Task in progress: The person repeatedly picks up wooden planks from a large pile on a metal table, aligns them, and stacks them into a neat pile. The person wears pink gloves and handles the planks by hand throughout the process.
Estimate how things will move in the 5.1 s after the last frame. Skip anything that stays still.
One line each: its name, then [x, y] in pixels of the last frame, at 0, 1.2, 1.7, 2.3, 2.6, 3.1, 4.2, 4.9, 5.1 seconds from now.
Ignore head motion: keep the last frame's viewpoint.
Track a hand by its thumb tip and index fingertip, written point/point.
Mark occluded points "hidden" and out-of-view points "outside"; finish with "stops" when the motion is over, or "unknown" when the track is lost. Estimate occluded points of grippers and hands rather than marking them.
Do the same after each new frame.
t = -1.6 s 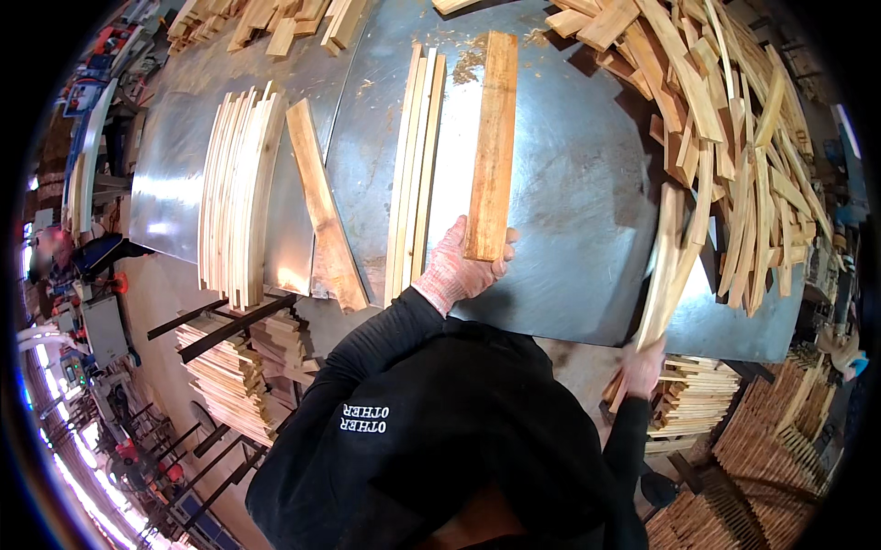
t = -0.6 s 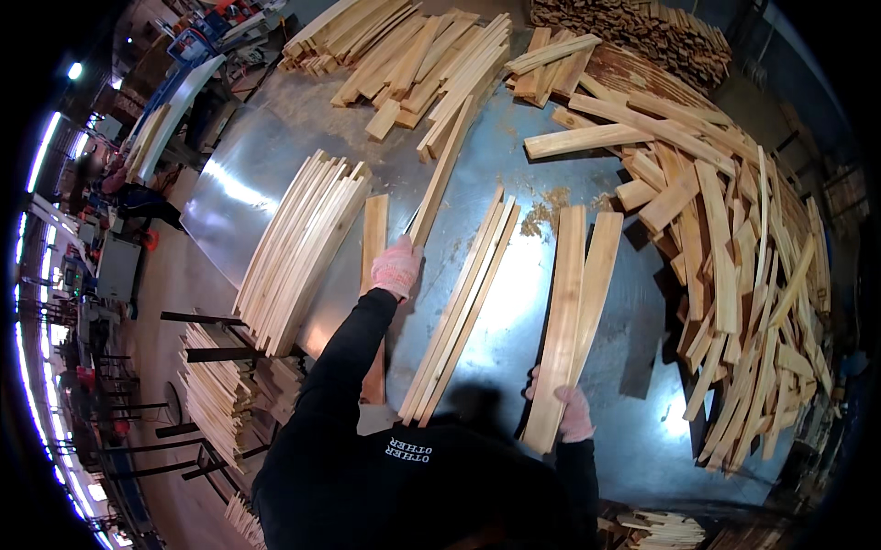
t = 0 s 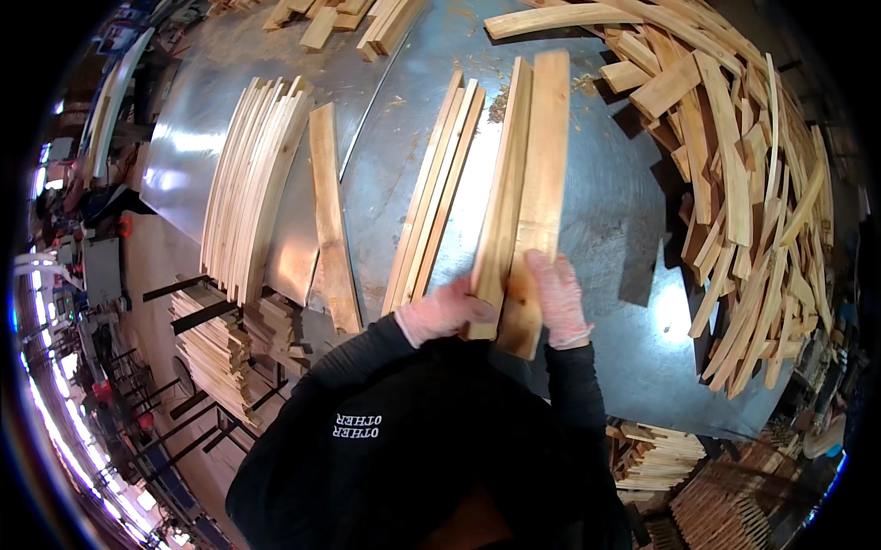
bundle of wooden planks: [435, 192] [450, 198] [466, 207] [444, 201] [378, 200] [295, 206] hidden hidden hidden
brownish curved wooden plank: [329, 217] [329, 217] [329, 217] [328, 205] [308, 240] [199, 300] [362, 217] stops
wooden plank: hidden hidden hidden hidden hidden hidden [611, 54] [537, 204] [547, 191]
wooden plank: hidden hidden hidden hidden hidden hidden [622, 56] [569, 141] [516, 226]
left hand: [501, 312]/[515, 282] [456, 251]/[405, 205] [440, 221]/[450, 232] [358, 269]/[318, 253] [328, 294]/[317, 284] [237, 340]/[224, 331] [476, 266]/[470, 245] [514, 264]/[522, 259] [533, 268]/[538, 267]
right hand: [522, 266]/[529, 257] [433, 287]/[449, 263] [464, 270]/[479, 248] [425, 283]/[471, 231] [365, 281]/[403, 222] [295, 261]/[303, 211] [648, 153]/[666, 159] [591, 220]/[620, 209] [614, 140]/[637, 146]

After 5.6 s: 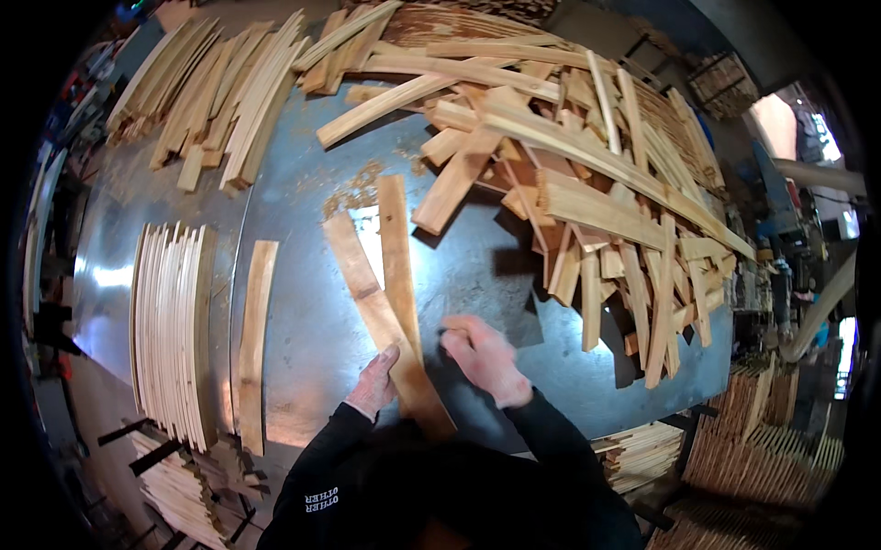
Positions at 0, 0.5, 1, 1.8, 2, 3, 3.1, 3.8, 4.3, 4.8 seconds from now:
pair of wooden planks: hidden [462, 111] [397, 218] hidden hidden hidden hidden hidden hidden hidden
bundle of wooden planks: hidden hidden hidden [352, 309] [365, 308] [321, 333] [321, 333] [314, 316] [318, 323] [318, 323]
wooden plank: hidden hidden hidden hidden hidden [424, 216] [385, 226] [352, 307] [369, 310] [369, 310]
wooden plank: hidden hidden hidden hidden hidden hidden hidden [581, 208] [433, 282] [231, 167]
left hand: [393, 349]/[404, 345] [393, 358]/[394, 351] [393, 353]/[399, 347] [375, 367]/[328, 334] [379, 370]/[334, 343] [412, 377]/[398, 343] [422, 363]/[421, 342] [343, 420]/[298, 407] [412, 426]/[389, 388] [248, 249]/[232, 248]
right hand: [449, 341]/[451, 322] [468, 143]/[487, 85] [466, 263]/[453, 217] [352, 293]/[370, 288] [423, 230]/[437, 186] [424, 269]/[420, 247] [424, 299]/[430, 260] [556, 224]/[551, 181] [524, 121]/[422, 126] [567, 198]/[604, 175]

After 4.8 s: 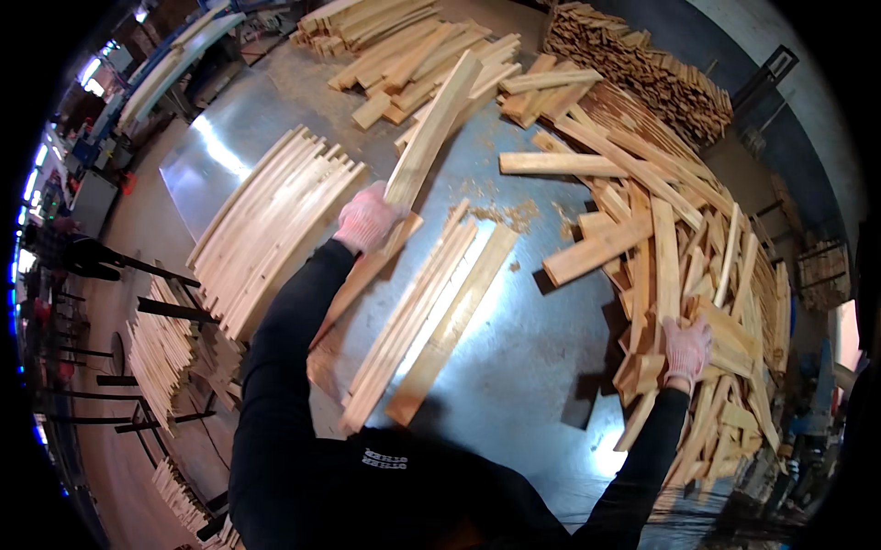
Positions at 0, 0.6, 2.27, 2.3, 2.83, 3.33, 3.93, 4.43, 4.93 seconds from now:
bundle of wooden planks: [410, 313] [410, 313] [410, 313] [410, 313] [410, 313] [410, 313] [410, 313] [416, 331] [520, 160]
wooden plank: [454, 323] [454, 323] [454, 323] [454, 323] [454, 323] [454, 323] [464, 334] [426, 343] hidden
wooden plank: [429, 137] [440, 83] hidden hidden hidden hidden hidden hidden hidden
wooden plank: hidden hidden [688, 333] [656, 323] [475, 173] [459, 313] hidden hidden hidden
knotty wooden plank: hidden hidden [719, 346] [708, 332] hidden hidden hidden hidden hidden
pair of wooden planks: hidden hidden hidden hidden [669, 278] [659, 316] [530, 346] [450, 348] hidden
left hand: [405, 212]/[388, 201] [409, 106]/[400, 95] [557, 399]/[554, 378] [578, 400]/[575, 380] [472, 247]/[458, 243] [471, 341]/[457, 290] [450, 391]/[428, 368] [399, 312]/[385, 291] [466, 147]/[476, 122]
right hand: [670, 321]/[706, 316] [655, 399]/[690, 396] [667, 398]/[658, 359] [653, 392]/[642, 357] [653, 338]/[691, 314] [598, 401]/[614, 380] [481, 414]/[512, 393] [445, 349]/[469, 337] [579, 210]/[531, 181]

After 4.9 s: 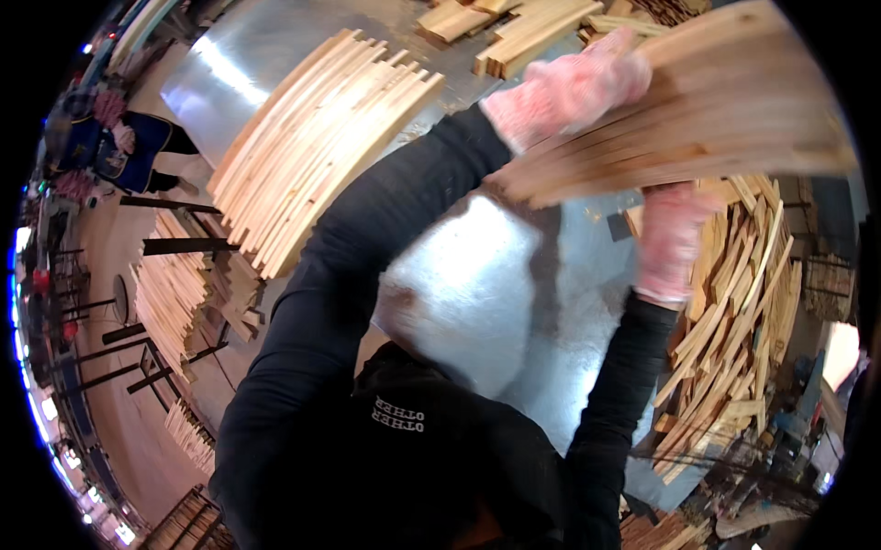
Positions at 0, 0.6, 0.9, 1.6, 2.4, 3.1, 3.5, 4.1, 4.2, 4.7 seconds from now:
brownish curved wooden plank: [409, 215] [410, 212] [427, 214] [230, 165] hidden hidden hidden hidden hidden hidden
bundle of wooden planks: [661, 124] [516, 267] [468, 260] [333, 177] [299, 140] hidden hidden hidden hidden hidden
orange-toned wooden plank: hidden hidden hidden hidden hidden hidden [604, 339] [562, 326] [534, 304] [523, 285]
wooden plank: hidden hidden hidden hidden hidden [694, 429] [698, 432] [699, 385] [698, 337] [661, 268]
curved wooden plank: hidden hidden hidden hidden hidden [668, 355] [668, 355] [668, 355] [668, 355] [552, 320]
left hand: [631, 100]/[617, 67] [422, 244]/[396, 214] [410, 267]/[390, 252] [233, 211]/[227, 210] [247, 160]/[231, 140] [605, 323]/[597, 333] [599, 349]/[593, 343] [547, 307]/[581, 329] [529, 295]/[563, 313] [473, 318]/[491, 309]
right hand: [704, 191]/[660, 145] [515, 294]/[550, 275] [478, 276]/[515, 253] [350, 222]/[404, 196] [319, 199]/[332, 187] [643, 356]/[648, 359] [661, 419]/[677, 438] [676, 392]/[702, 386] [657, 395]/[693, 381] [641, 331]/[671, 304]

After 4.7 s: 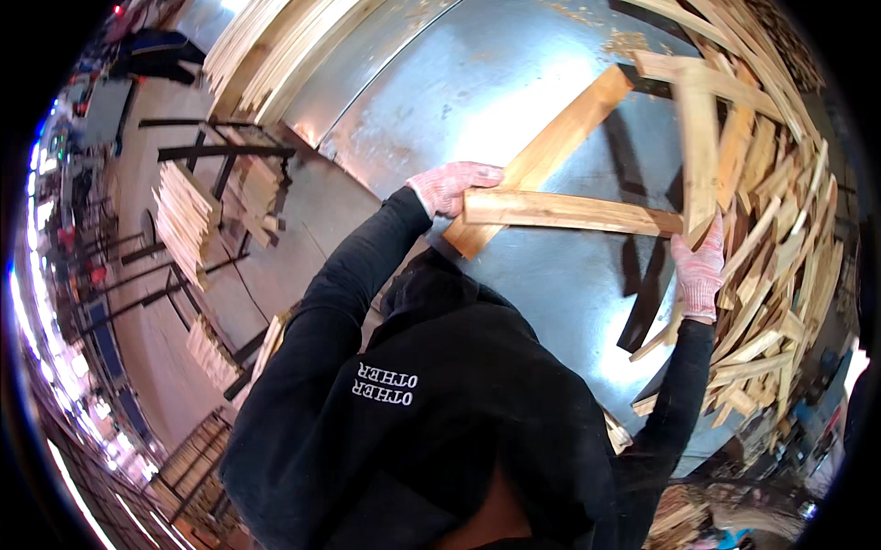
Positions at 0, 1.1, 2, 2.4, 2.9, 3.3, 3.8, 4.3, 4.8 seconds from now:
orange-toned wooden plank: [540, 158] [323, 5] hidden hidden hidden hidden hidden hidden hidden
curved wooden plank: hidden [580, 199] [583, 149] [696, 243] [698, 280] hidden hidden hidden hidden
wooden plank: hidden hidden [690, 397] [725, 371] [714, 317] hidden hidden hidden hidden
bundle of wooden planks: hidden hidden hidden hidden hidden [713, 310] [644, 242] [616, 243] [606, 242]
curved wooden plank: hidden hidden hidden hidden hidden hidden [683, 284] [690, 263] [620, 186]
left hand: [482, 190]/[501, 181] [285, 97]/[263, 84] [543, 221]/[556, 203] [636, 308]/[640, 292] [666, 352]/[668, 326] [670, 333]/[671, 328] [634, 282]/[632, 256] [607, 260]/[601, 241] [590, 301]/[575, 251]
right hand: [676, 234]/[711, 207] [561, 190]/[581, 185] [670, 295]/[697, 315] [678, 358]/[701, 370] [720, 351]/[732, 371] [642, 346]/[677, 346] [692, 330]/[714, 319] [653, 282]/[683, 284] [582, 285]/[601, 261]

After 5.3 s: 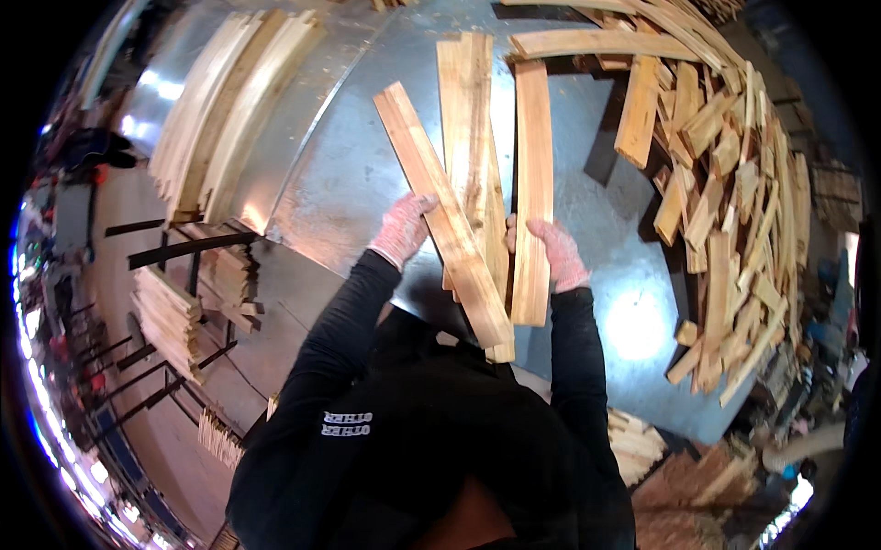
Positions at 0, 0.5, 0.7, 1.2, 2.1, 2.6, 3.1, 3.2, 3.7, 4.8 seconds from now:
bundle of wooden planks: [447, 220] [411, 182] [407, 197] [388, 183] [297, 151] [272, 120] [265, 119] stops
wooden plank: hidden [480, 197] [477, 188] [401, 189] hidden hidden hidden hidden hidden hidden
curved wooden plank: [533, 192] [544, 171] [544, 171] [544, 171] [544, 171] [541, 159] [447, 104] [435, 49] outside outside
orange-toned wooden plank: [637, 110] [637, 110] [637, 110] [637, 110] [637, 110] [637, 110] [637, 110] [637, 110] [644, 111] [602, 166]
left hand: [430, 200]/[437, 189] [413, 166]/[411, 150] [403, 175]/[408, 171] [413, 195]/[363, 161] [282, 171]/[290, 169] [258, 174]/[258, 155] [413, 217]/[425, 211] [383, 170]/[384, 159] outside [210, 146]/[201, 136]
right hand: [537, 220]/[536, 215] [431, 199]/[435, 179] [456, 242]/[482, 218] [404, 231]/[410, 216] [283, 215]/[321, 175] [497, 177]/[547, 165] [463, 135]/[447, 132] [470, 127]/[464, 114] [647, 123]/[671, 118] [557, 205]/[604, 188]

